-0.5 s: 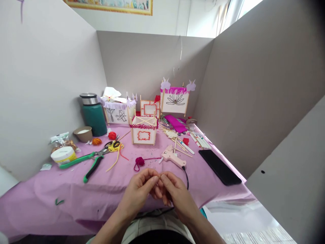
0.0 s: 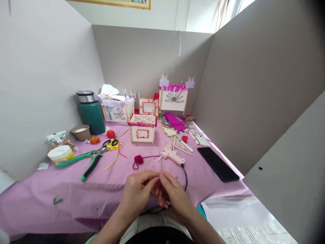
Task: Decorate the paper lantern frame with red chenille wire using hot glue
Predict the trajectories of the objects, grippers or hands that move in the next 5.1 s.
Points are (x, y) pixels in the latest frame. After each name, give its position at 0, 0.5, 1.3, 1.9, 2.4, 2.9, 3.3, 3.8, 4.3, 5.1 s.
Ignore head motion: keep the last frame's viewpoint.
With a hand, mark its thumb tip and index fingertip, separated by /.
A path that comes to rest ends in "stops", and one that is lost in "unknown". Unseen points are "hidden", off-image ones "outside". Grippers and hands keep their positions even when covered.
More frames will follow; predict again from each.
left hand: (158, 177)/(162, 177) (156, 181)/(163, 182) (156, 191)/(161, 194) (155, 188)/(158, 193) (155, 184)/(158, 188) (158, 187)/(163, 189) (155, 183)/(160, 187) (160, 186)/(160, 184) (156, 189)/(156, 190) (155, 194)/(153, 199)
right hand: (158, 173)/(155, 184) (159, 178)/(157, 190) (158, 192)/(155, 188) (157, 187)/(154, 186) (158, 185)/(150, 186) (158, 184)/(148, 188) (158, 183)/(144, 191) (159, 180)/(151, 182) (158, 185)/(156, 176) (156, 189)/(153, 181)

